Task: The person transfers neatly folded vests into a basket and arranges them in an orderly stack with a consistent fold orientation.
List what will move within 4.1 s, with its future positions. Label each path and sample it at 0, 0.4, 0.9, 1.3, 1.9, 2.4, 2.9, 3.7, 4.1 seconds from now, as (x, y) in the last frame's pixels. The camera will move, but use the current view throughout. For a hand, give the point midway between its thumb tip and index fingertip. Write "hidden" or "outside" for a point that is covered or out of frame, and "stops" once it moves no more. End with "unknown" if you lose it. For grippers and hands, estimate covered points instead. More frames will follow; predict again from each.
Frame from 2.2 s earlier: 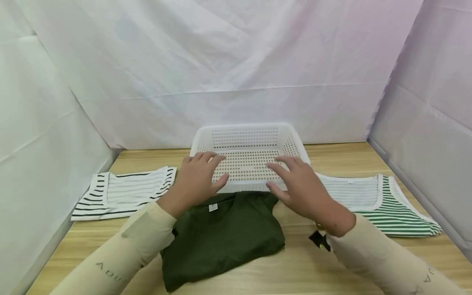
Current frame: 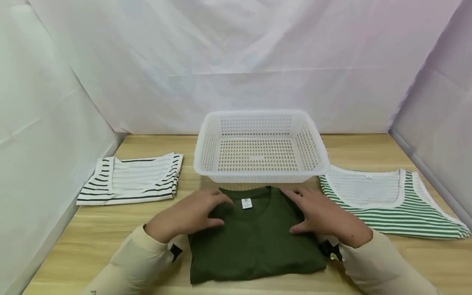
olive green folded shirt: (255, 235) (254, 235) (254, 238) (257, 234) (258, 234) (256, 227) (253, 230) (257, 185) (260, 156)
left hand: (228, 216) (213, 204) (211, 214) (212, 207) (207, 213) (215, 203) (211, 212) (210, 177) (214, 131)
right hand: (286, 211) (287, 210) (288, 219) (293, 218) (294, 220) (287, 214) (285, 222) (307, 189) (307, 145)

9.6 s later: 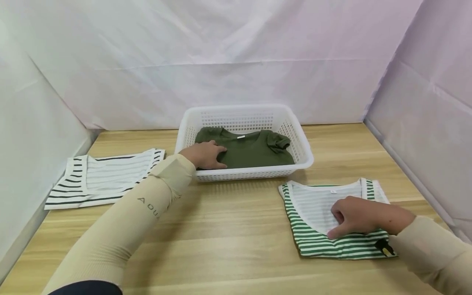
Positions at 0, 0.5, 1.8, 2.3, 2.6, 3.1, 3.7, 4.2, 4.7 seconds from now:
green and white striped vest: (339, 221) (314, 227) (258, 230) (250, 229) stops
left hand: (226, 159) (226, 160) (226, 159) (227, 158) (226, 159) (223, 144) (215, 207) (201, 201) (200, 204)
right hand: (337, 233) (308, 239) (249, 243) (240, 241) (235, 241) (251, 225) (277, 199) (278, 192) (277, 196)

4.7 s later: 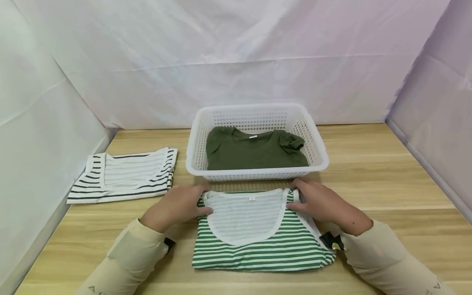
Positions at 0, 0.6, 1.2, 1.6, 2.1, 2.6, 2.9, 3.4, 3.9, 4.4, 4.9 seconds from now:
green and white striped vest: (257, 230) (257, 232) (257, 234) (257, 235) (258, 237) (259, 234) (261, 232) (262, 233) (261, 238) (263, 234) (261, 214)
left hand: (210, 204) (211, 209) (214, 212) (217, 203) (212, 209) (217, 207) (218, 211) (219, 208) (221, 227) (220, 222) (218, 197)
right hand: (289, 199) (290, 204) (288, 215) (288, 220) (287, 216) (290, 214) (289, 211) (290, 211) (290, 223) (291, 215) (291, 192)

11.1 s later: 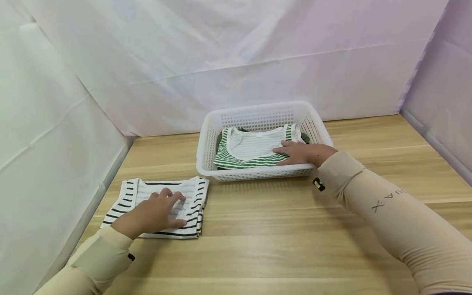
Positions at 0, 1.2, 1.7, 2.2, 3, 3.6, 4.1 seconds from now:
white vest with black stripes: (159, 209) (210, 223) (230, 222) (249, 223) (257, 222) stops
left hand: (184, 214) (237, 227) (260, 227) (281, 225) (290, 223) (287, 225) (236, 207)

